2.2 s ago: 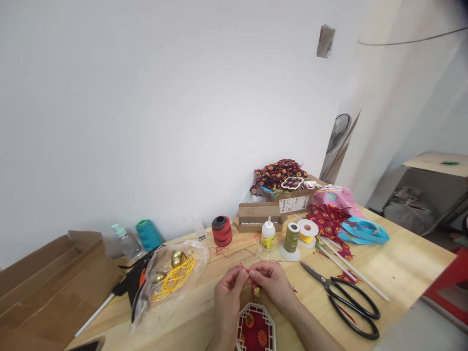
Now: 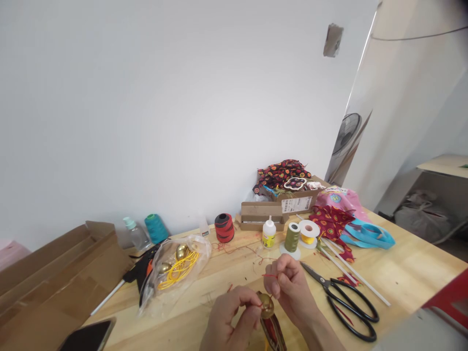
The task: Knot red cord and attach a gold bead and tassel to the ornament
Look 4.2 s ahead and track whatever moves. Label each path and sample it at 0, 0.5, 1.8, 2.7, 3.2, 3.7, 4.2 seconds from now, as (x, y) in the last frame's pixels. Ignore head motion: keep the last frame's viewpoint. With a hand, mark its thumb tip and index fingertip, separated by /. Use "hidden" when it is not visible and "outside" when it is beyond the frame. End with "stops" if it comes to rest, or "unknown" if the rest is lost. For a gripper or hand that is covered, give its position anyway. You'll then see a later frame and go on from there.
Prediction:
octagonal red ornament with white lattice frame: (273, 333) (263, 316) (262, 309) stops
gold bead: (266, 305) (256, 290) (258, 288) (263, 286) (262, 287) hidden hidden
thin red cord: (269, 277) (262, 264) (244, 274) (247, 270) (247, 271) (246, 269) (242, 272)
green tassel: (226, 336) (226, 336) (226, 336) (222, 331) (222, 337) (222, 327) (221, 333)
left hand: (260, 301)/(259, 313) (236, 271)/(236, 277) (239, 269)/(241, 272) (230, 300)/(238, 308) (226, 302)/(235, 304) (230, 269)/(229, 271) (229, 275)/(230, 270)
right hand: (280, 274)/(278, 273) (270, 269)/(267, 268) (246, 277)/(242, 281) (250, 270)/(247, 272) (251, 271)/(247, 272) (250, 269)/(247, 271) (248, 276)/(243, 277)

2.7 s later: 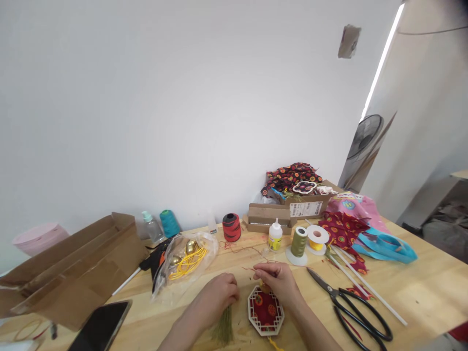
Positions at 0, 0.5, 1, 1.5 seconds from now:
left hand: (234, 296)/(241, 305) (231, 298)/(239, 302) (236, 266)/(235, 269) (234, 272)/(235, 267)

